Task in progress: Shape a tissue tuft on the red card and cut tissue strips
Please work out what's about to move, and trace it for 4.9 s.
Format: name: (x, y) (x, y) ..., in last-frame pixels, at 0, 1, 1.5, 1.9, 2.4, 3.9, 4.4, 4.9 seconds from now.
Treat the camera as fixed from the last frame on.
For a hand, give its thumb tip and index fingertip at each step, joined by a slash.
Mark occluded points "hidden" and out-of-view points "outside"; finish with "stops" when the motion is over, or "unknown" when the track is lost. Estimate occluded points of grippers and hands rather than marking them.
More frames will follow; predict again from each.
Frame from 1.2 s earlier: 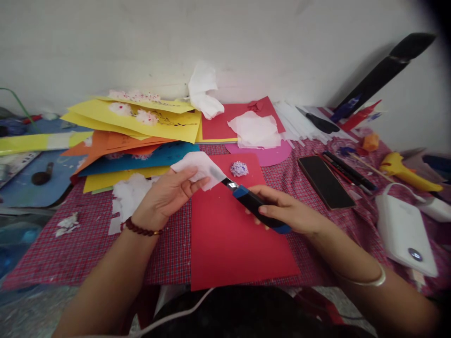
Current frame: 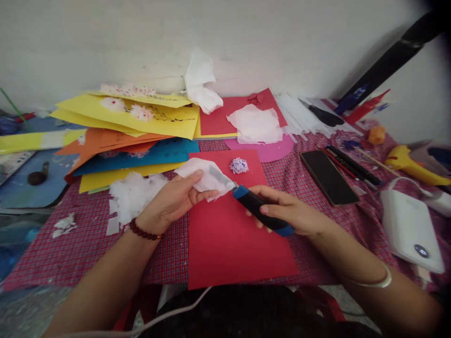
white tissue piece: (207, 177) (209, 175) (207, 177) (210, 183) (207, 172) (206, 177) (213, 182) (214, 184)
left hand: (205, 172)/(210, 170) (211, 177)/(214, 175) (217, 180)/(217, 177) (223, 193)/(225, 184) (204, 172)/(198, 167) (203, 168)/(196, 167) (208, 172)/(206, 174) (209, 174)/(201, 180)

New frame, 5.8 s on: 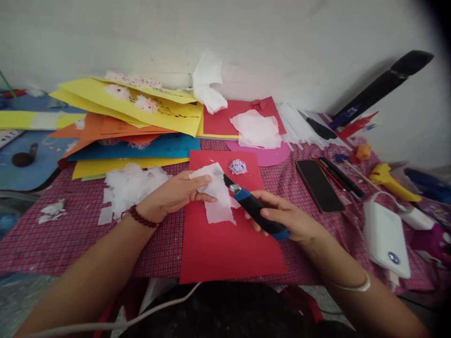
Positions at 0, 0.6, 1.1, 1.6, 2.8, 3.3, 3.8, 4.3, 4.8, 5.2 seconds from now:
blue and black utility knife: (254, 207) (254, 207) (253, 206) (275, 185) (291, 186) stops
white tissue piece: (216, 192) (216, 197) (218, 205) (207, 189) (208, 236) (209, 232) (210, 237) stops
white tissue strip: hidden hidden hidden hidden hidden hidden (208, 232) (230, 232) (234, 191) (226, 197)
left hand: (215, 179)/(210, 184) (214, 180)/(210, 187) (219, 189)/(218, 197) (208, 182)/(210, 176) (243, 266)/(243, 233) (168, 244)/(183, 234) (183, 245)/(187, 226) (212, 244)/(215, 243) (212, 186)/(209, 187) (209, 205)/(205, 208)
right hand: (260, 213)/(245, 200) (261, 211)/(245, 199) (260, 211)/(245, 200) (276, 191)/(266, 177) (262, 257)/(245, 231) (245, 250)/(232, 236) (243, 239)/(237, 238) (259, 241)/(252, 238) (253, 194)/(247, 192) (246, 200)/(241, 202)

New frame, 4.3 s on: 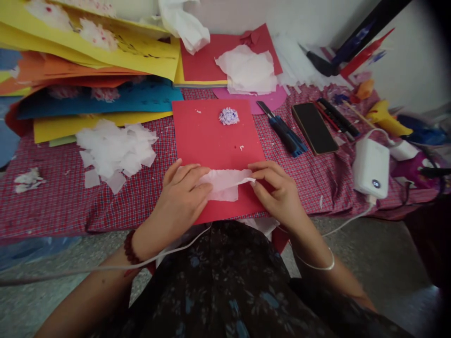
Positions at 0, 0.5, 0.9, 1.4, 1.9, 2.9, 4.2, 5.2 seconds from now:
white tissue piece: (215, 193) (215, 193) (215, 193) (215, 193) (215, 193) (215, 193) (215, 193) (214, 180)
white tissue strip: (224, 178) (224, 133) (218, 148) (213, 146) stops
left hand: (207, 191)/(211, 191) (198, 126)/(196, 130) (200, 156)/(197, 161) (185, 147)/(181, 156) (189, 145)/(179, 155) (182, 154)/(210, 149) (208, 184)/(210, 156) (208, 189)/(205, 193)
right hand: (254, 183)/(247, 181) (246, 136)/(239, 135) (239, 149)/(234, 153) (243, 146)/(244, 152) (239, 143)/(244, 149) (246, 144)/(243, 141) (229, 177)/(225, 150) (224, 193)/(218, 190)

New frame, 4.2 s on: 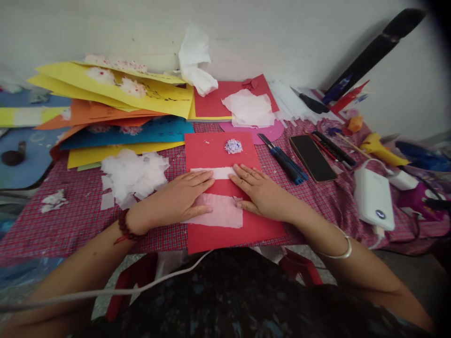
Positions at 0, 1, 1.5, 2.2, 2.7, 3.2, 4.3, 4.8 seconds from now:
white tissue piece: (214, 211) (219, 206) (227, 218) (227, 217) (226, 217) (226, 215) stops
left hand: (213, 209)/(216, 182) (213, 215)/(210, 218) (218, 235)/(217, 235) (198, 221)/(194, 228) (202, 214)/(191, 224) (202, 212)/(192, 223) (199, 210)/(198, 209) (213, 259)/(207, 212)
right hand: (233, 202)/(229, 176) (229, 219)/(223, 215) (256, 225)/(251, 225) (261, 221)/(259, 225) (257, 218)/(261, 224) (255, 213)/(261, 221) (220, 258)/(217, 216) (238, 253)/(235, 214)

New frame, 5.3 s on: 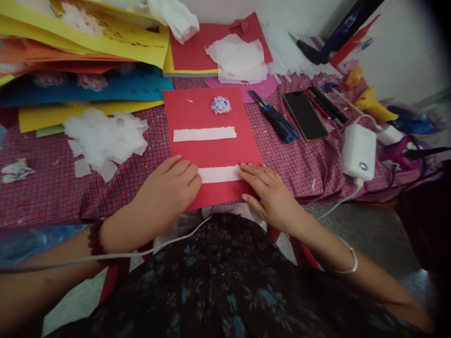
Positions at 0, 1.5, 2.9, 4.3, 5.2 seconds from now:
blue and black utility knife: (273, 118) (274, 111) (232, 145) (232, 144) (235, 141)
white tissue piece: (217, 174) (170, 83) (164, 100) (179, 116) (186, 112)
left hand: (191, 187)/(197, 187) (175, 83)/(175, 83) (163, 97)/(158, 84) (197, 123)/(194, 129) (207, 129)/(210, 122)
right hand: (242, 195)/(237, 174) (265, 115)/(267, 102) (224, 131)/(212, 133) (226, 130)/(212, 134) (230, 126)/(216, 132)

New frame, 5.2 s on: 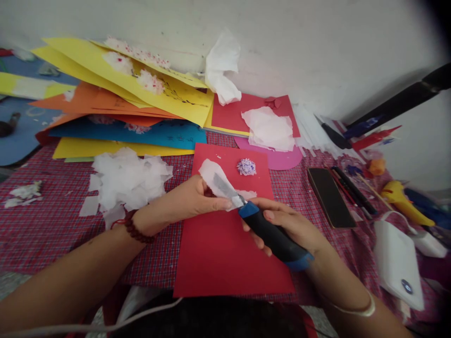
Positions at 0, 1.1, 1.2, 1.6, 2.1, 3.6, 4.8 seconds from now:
white tissue piece: (218, 182) (222, 183) (221, 181) (223, 190) (220, 187) (225, 191) (229, 199)
left hand: (235, 207)/(240, 201) (227, 183)/(220, 204) (224, 178)/(217, 200) (230, 198)/(221, 205) (234, 208)/(228, 213) (233, 199)/(234, 196) (223, 189)/(232, 171)

